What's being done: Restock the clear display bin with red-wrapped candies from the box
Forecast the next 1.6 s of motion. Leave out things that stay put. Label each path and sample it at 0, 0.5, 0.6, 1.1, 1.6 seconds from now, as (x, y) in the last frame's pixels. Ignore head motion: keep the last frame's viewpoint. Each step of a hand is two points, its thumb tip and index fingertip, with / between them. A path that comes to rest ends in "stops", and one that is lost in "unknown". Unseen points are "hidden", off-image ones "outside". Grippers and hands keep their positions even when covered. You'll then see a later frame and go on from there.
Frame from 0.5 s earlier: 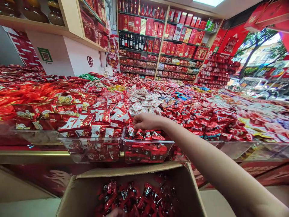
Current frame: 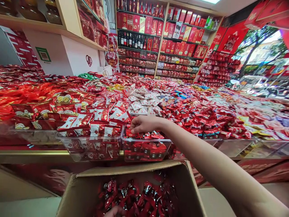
handful of red-wrapped candies: hidden (117, 214) (113, 187) hidden hidden
right hand: (133, 133)/(134, 133) (136, 127)/(138, 128) (141, 123)/(143, 125) (161, 127)/(158, 129) (161, 137)/(155, 140)

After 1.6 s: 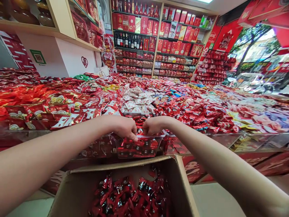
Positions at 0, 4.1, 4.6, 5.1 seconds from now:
right hand: (150, 135)/(146, 137) (125, 135)/(125, 137) (124, 135)/(124, 136) (124, 134)/(126, 134)

